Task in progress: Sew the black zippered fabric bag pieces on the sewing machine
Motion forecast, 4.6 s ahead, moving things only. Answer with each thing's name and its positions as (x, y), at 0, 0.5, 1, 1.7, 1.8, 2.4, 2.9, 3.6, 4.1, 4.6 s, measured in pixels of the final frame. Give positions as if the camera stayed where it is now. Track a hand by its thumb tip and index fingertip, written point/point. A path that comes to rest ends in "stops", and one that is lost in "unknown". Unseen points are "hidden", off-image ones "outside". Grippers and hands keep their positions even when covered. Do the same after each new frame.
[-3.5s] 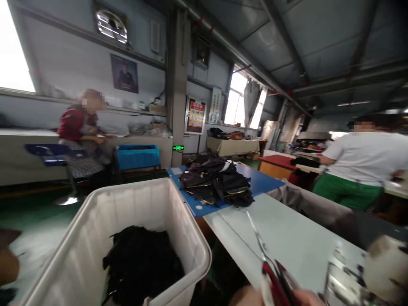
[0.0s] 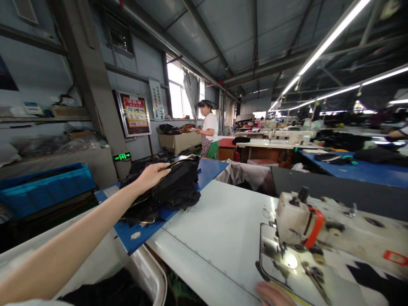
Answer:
black zippered bag piece: (177, 174) outside outside outside outside outside outside (223, 241) (230, 240) (236, 230)
left hand: (172, 173)/(171, 175) (215, 268)/(216, 273) outside/(261, 269) (251, 287)/(253, 266) (250, 284)/(254, 265) (251, 290)/(253, 274) (237, 262)/(243, 260) (249, 273)/(252, 271) (261, 280)/(267, 274) (266, 265)/(269, 265)

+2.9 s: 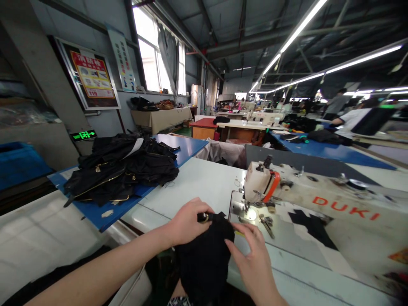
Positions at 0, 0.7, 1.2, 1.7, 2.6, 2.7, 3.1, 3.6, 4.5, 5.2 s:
black zippered bag piece: (204, 258) (199, 206) (205, 205) (211, 197) stops
small black fabric strip: hidden hidden hidden hidden hidden hidden hidden (296, 223) hidden (286, 237)
left hand: (209, 221)/(215, 218) (219, 227)/(222, 226) (228, 231)/(233, 226) (233, 220)/(235, 220) stops
right hand: (229, 237)/(231, 225) (233, 227)/(228, 227) (233, 220)/(236, 225) (256, 221)/(254, 223) (320, 228)/(317, 232) (323, 228)/(319, 232) (320, 221)/(316, 224) (299, 219)/(292, 219) unknown

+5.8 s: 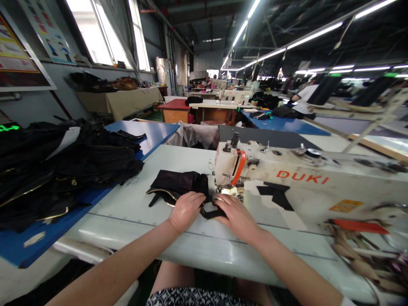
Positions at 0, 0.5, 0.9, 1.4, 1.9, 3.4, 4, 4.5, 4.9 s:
black zippered bag piece: (180, 185) (181, 184) (186, 184) (188, 185) (189, 185) (192, 177) (191, 176) (191, 175) (187, 181)
small black fabric strip: (214, 213) (214, 208) (217, 204) (218, 205) (219, 205) (220, 194) hidden hidden hidden
left hand: (200, 203)/(207, 198) (205, 200)/(210, 194) (211, 204)/(214, 201) (214, 206)/(215, 205) (212, 208)/(214, 207) (214, 199)/(216, 197) (214, 196)/(216, 194) (214, 195)/(215, 193) (209, 200)/(211, 199)
right hand: (218, 216)/(215, 205) (216, 224)/(216, 210) (225, 213)/(219, 209) (225, 214)/(222, 214) (227, 211)/(222, 211) (226, 202)/(224, 204) (227, 202)/(225, 204) (229, 203)/(224, 202) (228, 205)/(222, 203)

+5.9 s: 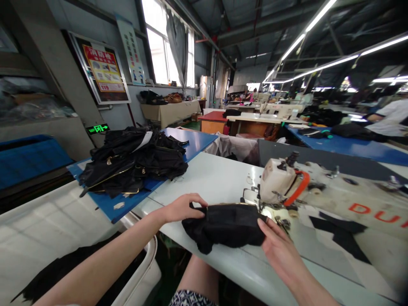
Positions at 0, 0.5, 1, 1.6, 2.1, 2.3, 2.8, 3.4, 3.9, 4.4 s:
black zippered bag piece: (224, 225) (213, 235) (196, 223) (206, 229) (224, 230) (231, 232) (222, 231) (223, 235) stops
left hand: (204, 215)/(208, 209) (205, 213)/(202, 213) (218, 201)/(221, 203) (237, 218)/(239, 219) (264, 230)/(261, 218) (264, 234)/(258, 227) (258, 231)/(248, 228) (263, 242)/(261, 235) (251, 229)/(254, 231) (249, 230)/(252, 227)
right hand: (260, 219)/(257, 215) (242, 221)/(246, 208) (206, 219)/(202, 215) (242, 220)/(236, 223) (260, 234)/(258, 236) (263, 235)/(263, 238) (268, 232)/(262, 234) (266, 229)/(260, 234) (263, 229)/(259, 236) (263, 231)/(259, 238)

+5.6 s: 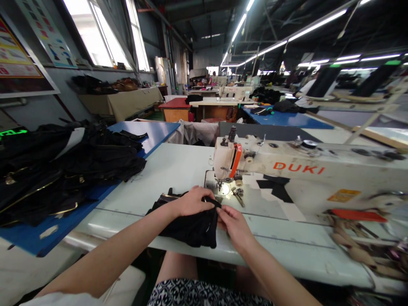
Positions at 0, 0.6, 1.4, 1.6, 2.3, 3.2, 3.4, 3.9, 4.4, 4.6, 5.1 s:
black zippered bag piece: (186, 221) (187, 206) (182, 202) (181, 201) (179, 204) (173, 207) (168, 207) (171, 208) (171, 207) (171, 208) (173, 205)
small black fabric strip: hidden hidden hidden hidden (260, 194) (223, 219) (215, 215) (217, 219) (213, 211) (213, 202) (214, 201)
left hand: (213, 205)/(214, 203) (209, 197)/(211, 196) (211, 193)/(210, 194) (211, 193)/(210, 193) (209, 194)/(208, 195) (202, 195)/(201, 195) (203, 196)/(201, 197) (206, 197)/(203, 199) (202, 196)/(201, 196) (201, 195)/(201, 195) (203, 192)/(203, 192)
right hand: (216, 208)/(217, 214) (208, 198)/(212, 204) unknown

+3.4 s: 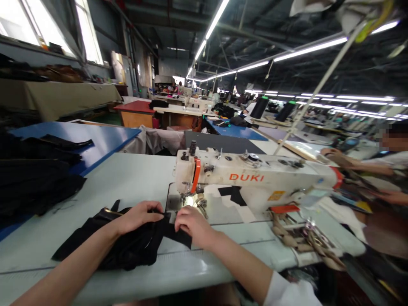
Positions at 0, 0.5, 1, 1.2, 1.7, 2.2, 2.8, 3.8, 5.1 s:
black zippered bag piece: (115, 241) (119, 242) (120, 240) (120, 240) (123, 237) (138, 233) (143, 236) stops
small black fabric strip: (178, 235) (179, 241) (175, 232) (175, 221) (177, 219) (180, 216) stops
left hand: (164, 216)/(162, 217) (167, 217)/(164, 219) (163, 216)/(162, 216) (161, 215)/(161, 214) (164, 211)/(163, 211) (175, 213)/(175, 213) stops
right hand: (180, 226)/(177, 234) (194, 235)/(184, 228) (193, 259)/(182, 237) (193, 236)/(181, 224) (185, 237)/(178, 225) (189, 226)/(180, 222) (189, 226)/(182, 223) (188, 222)/(180, 217) (188, 223)/(180, 219)

